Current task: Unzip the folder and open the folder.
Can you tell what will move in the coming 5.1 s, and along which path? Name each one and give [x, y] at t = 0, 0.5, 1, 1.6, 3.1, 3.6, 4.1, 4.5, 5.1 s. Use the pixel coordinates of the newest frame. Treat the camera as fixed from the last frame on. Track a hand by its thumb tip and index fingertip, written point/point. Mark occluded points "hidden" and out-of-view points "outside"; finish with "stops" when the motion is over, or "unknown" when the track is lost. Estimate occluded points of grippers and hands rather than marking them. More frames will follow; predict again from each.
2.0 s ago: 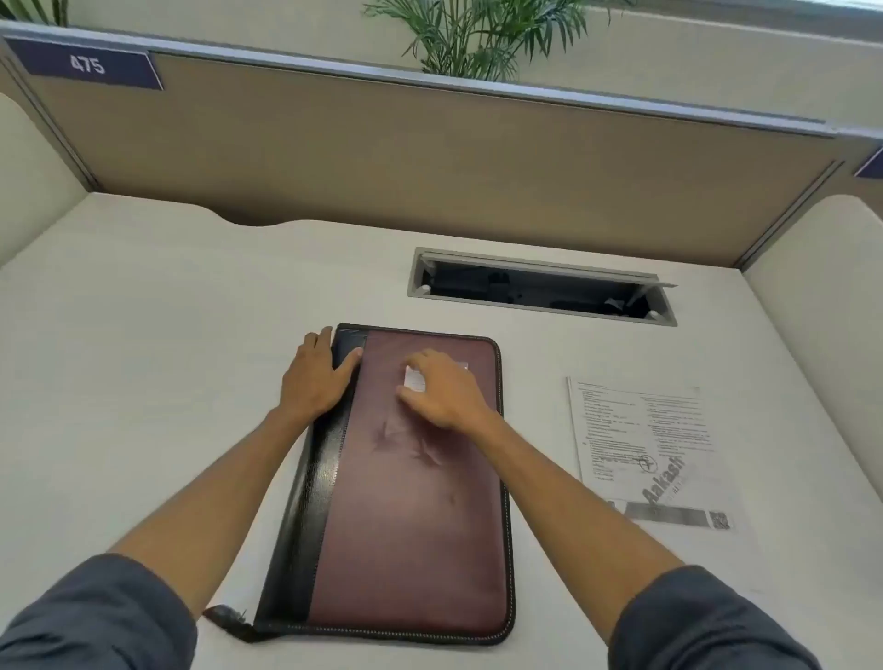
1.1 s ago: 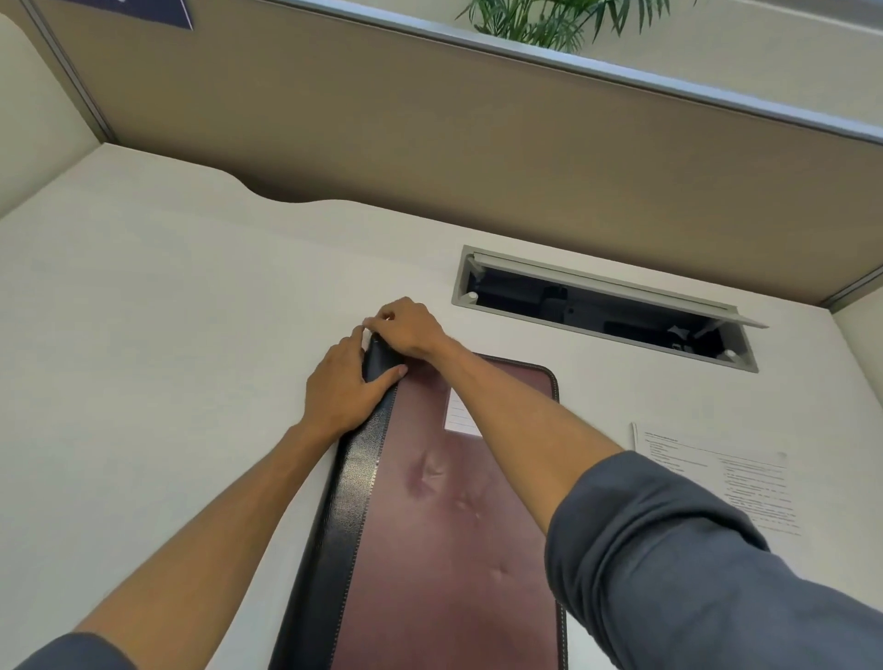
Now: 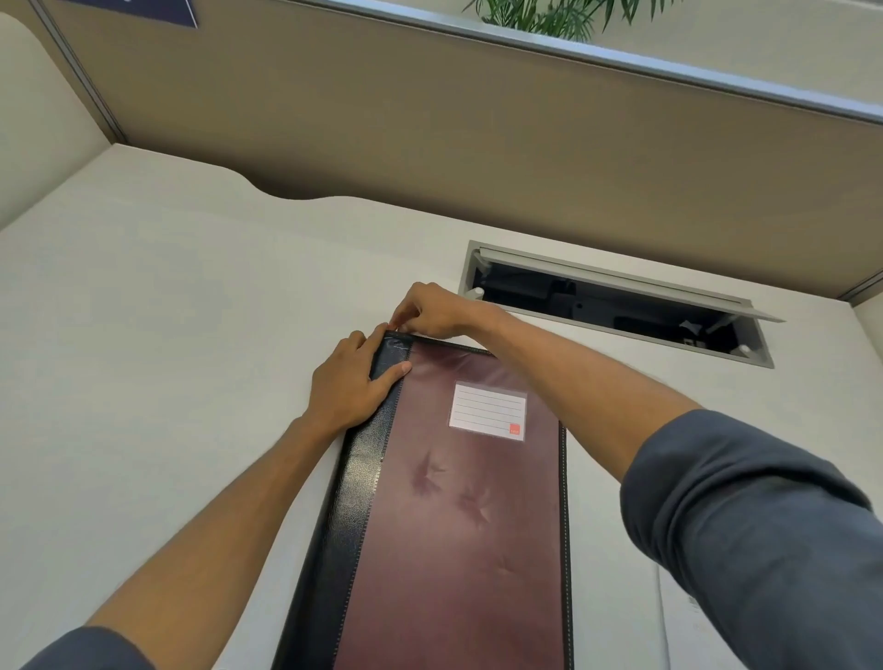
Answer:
left hand: [406, 358]/[385, 320] [404, 357]/[382, 324] [404, 357]/[380, 324] [416, 362]/[404, 326] [528, 363]/[535, 358] [535, 372]/[544, 368] [525, 355]/[536, 353] [522, 351]/[530, 346] [563, 416]/[553, 377]
right hand: [409, 329]/[396, 331] [422, 328]/[419, 336] [516, 344]/[507, 350] [569, 370]/[560, 367] [575, 379]/[566, 378] [583, 405]/[573, 401] [568, 409]/[556, 405] [568, 466]/[555, 460] [574, 515]/[561, 510]

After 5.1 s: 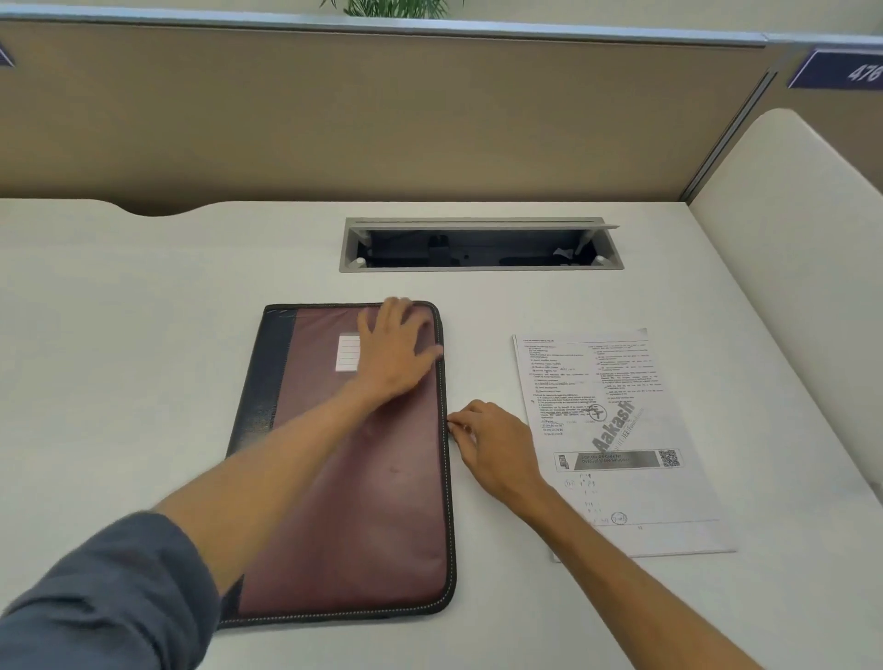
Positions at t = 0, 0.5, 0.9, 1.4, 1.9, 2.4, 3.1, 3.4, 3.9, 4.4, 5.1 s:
maroon zip folder: [342, 449] [338, 442] [337, 439] [338, 441] [339, 444] [344, 443] [349, 439] [350, 446] [351, 441] [354, 444] [280, 477]
left hand: [437, 345]/[425, 316] [447, 386]/[439, 347] [448, 386]/[441, 350] [469, 440]/[467, 424] [443, 544]/[463, 548] [458, 543]/[465, 548] [459, 539]/[470, 544] [451, 542]/[473, 524] [320, 493]/[273, 438] [318, 479]/[287, 439] [143, 367]/[177, 359]
right hand: [450, 420]/[445, 421] [454, 461]/[448, 461] [465, 554]/[460, 554] [467, 584]/[461, 582] [466, 590]/[464, 590] [394, 641]/[394, 639] outside [264, 652]/[295, 643] [431, 550]/[457, 515] [426, 541]/[456, 480] [224, 532]/[258, 468]

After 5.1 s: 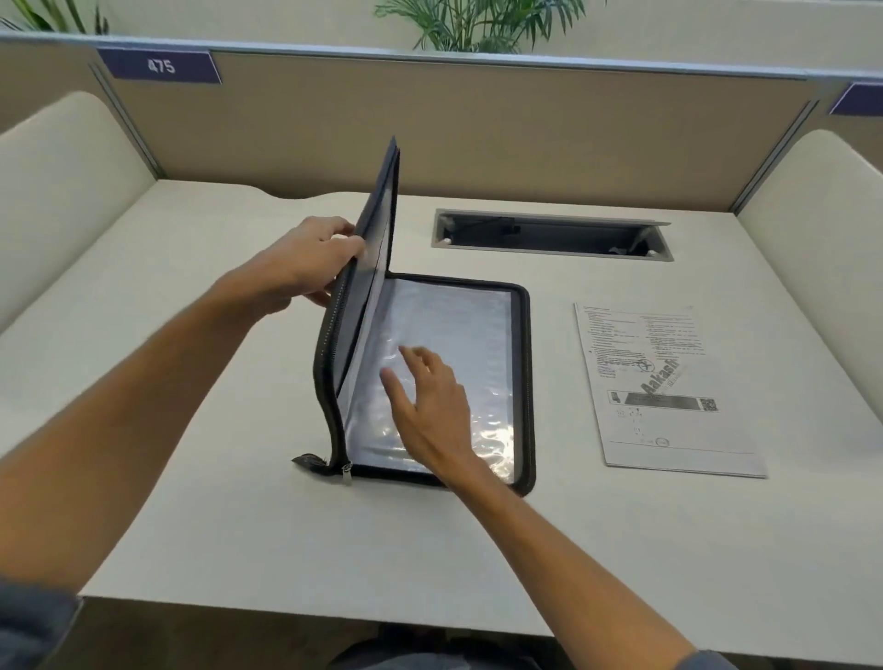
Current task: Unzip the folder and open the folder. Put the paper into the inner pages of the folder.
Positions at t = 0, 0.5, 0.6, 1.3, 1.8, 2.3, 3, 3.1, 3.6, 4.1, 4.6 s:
maroon zip folder: [407, 359] [371, 359] [368, 360] [392, 374] stops
stack of printed papers: [660, 383] [660, 383] [660, 383] [660, 383] [660, 383] [660, 383] [656, 384] [656, 384] [655, 385] [654, 384] [668, 353]
left hand: [359, 245]/[372, 248] [237, 263]/[260, 257] [217, 274]/[236, 250] [232, 356]/[235, 331] [256, 373]/[256, 336] [444, 371]/[444, 353] [611, 420]/[584, 376] [610, 423]/[586, 376] [608, 426]/[581, 385] [608, 428]/[591, 386] [617, 384]/[575, 339]
right hand: [386, 368]/[399, 343] [421, 428]/[440, 388] [423, 429]/[442, 388] [446, 435]/[461, 394] [447, 432]/[465, 390] [575, 394]/[580, 377] [699, 399]/[737, 401] [702, 399]/[735, 403] [704, 396]/[733, 405] [700, 394]/[737, 385] [730, 368]/[722, 354]

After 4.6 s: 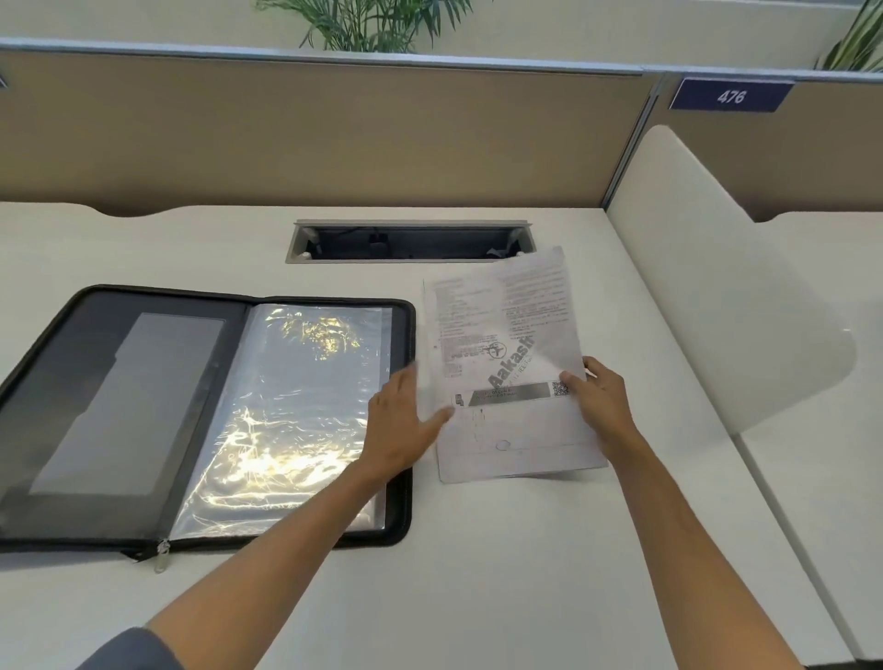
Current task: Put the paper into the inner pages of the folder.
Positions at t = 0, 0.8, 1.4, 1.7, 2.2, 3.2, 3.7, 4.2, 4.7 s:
stack of printed papers: [508, 366] [530, 315] [471, 325] [449, 334] [405, 305] [418, 241] [401, 187] [355, 177] [338, 204]
left hand: [452, 405]/[415, 359] [461, 345]/[471, 331] [417, 337]/[430, 328] [392, 348]/[403, 341] [333, 302]/[346, 317] [301, 314]/[288, 308] [338, 310]/[339, 307] [351, 310]/[354, 307] [351, 305]/[344, 298]
right hand: [564, 377]/[557, 363] [571, 362]/[577, 332] [544, 290]/[569, 270] [503, 282]/[511, 270] [451, 299]/[445, 290] [454, 248]/[452, 240] [433, 203]/[432, 194] [387, 196]/[387, 189] [373, 212]/[372, 205]

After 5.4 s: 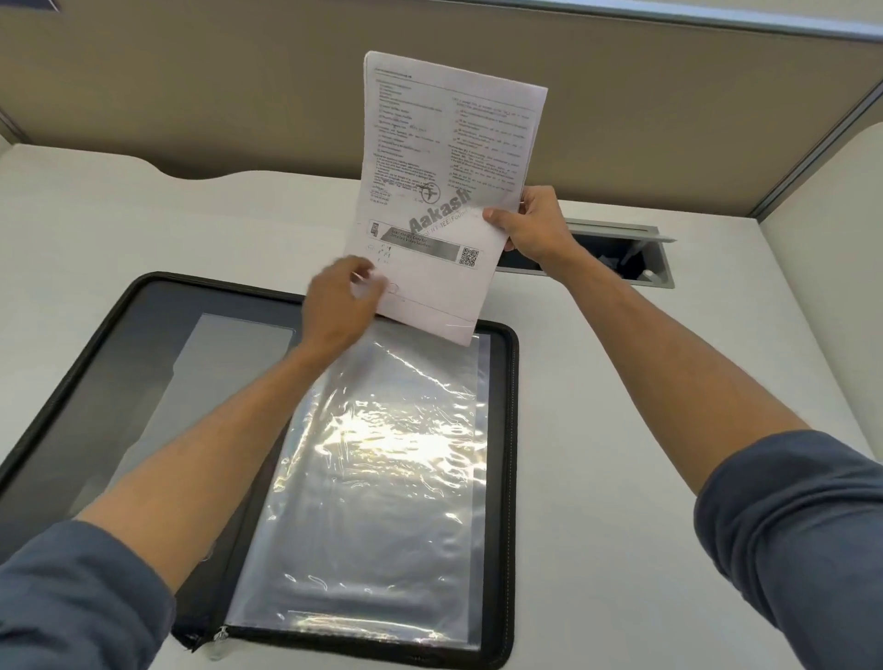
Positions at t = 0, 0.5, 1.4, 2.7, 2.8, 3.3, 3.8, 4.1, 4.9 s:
stack of printed papers: [441, 198] [432, 225] [458, 222] [431, 207] [431, 206] [413, 195] [416, 201] [428, 210] [429, 244]
left hand: [381, 275]/[372, 268] [361, 272]/[368, 258] [337, 312]/[345, 305] [343, 315]/[344, 317] [342, 313]/[341, 316] [331, 309]/[336, 316] [334, 313]/[338, 318] [338, 313]/[341, 317] [348, 318]/[359, 317]
right hand: [488, 213]/[485, 202] [477, 229]/[473, 216] [464, 285]/[465, 268] [454, 275]/[453, 262] [453, 275]/[451, 262] [449, 263]/[447, 252] [449, 268]/[446, 253] [457, 277]/[452, 258] [449, 296]/[442, 275]

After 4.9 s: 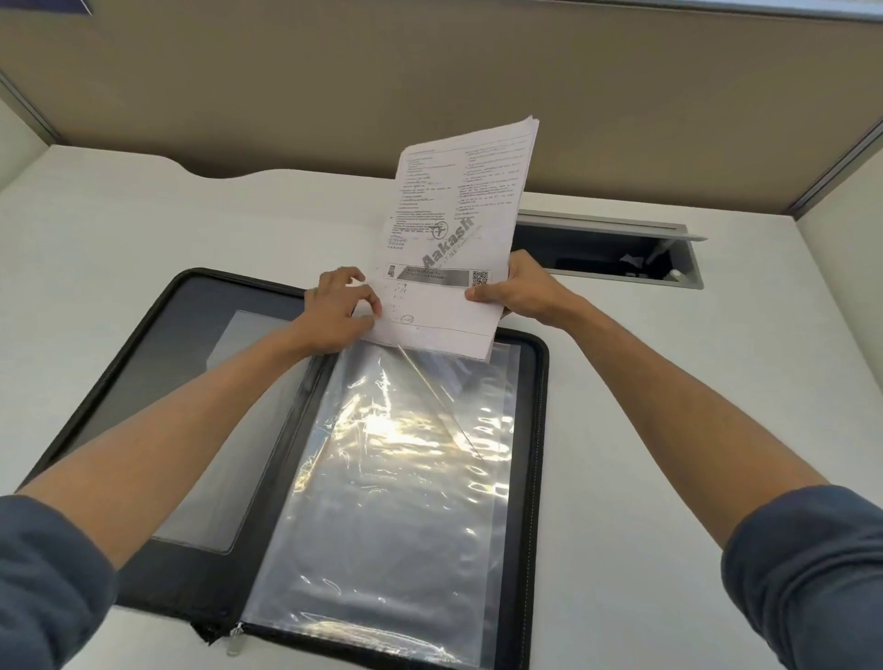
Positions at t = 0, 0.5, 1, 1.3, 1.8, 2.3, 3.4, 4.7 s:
stack of printed papers: [450, 242] [453, 236] [500, 191] [524, 192] [537, 184] [524, 167] [432, 215] [475, 224]
left hand: [368, 317]/[378, 315] [483, 333]/[471, 344] [450, 351]/[456, 323] [457, 354]/[447, 330] [457, 349]/[449, 331] [454, 351]/[451, 348] [462, 343]/[458, 338] [464, 226]/[409, 312]
right hand: [469, 295]/[462, 274] [474, 288]/[468, 269] [506, 258]/[507, 236] [525, 257]/[528, 237] [531, 254]/[535, 235] [509, 243]/[514, 230] [477, 269]/[477, 258] [485, 298]/[489, 275]

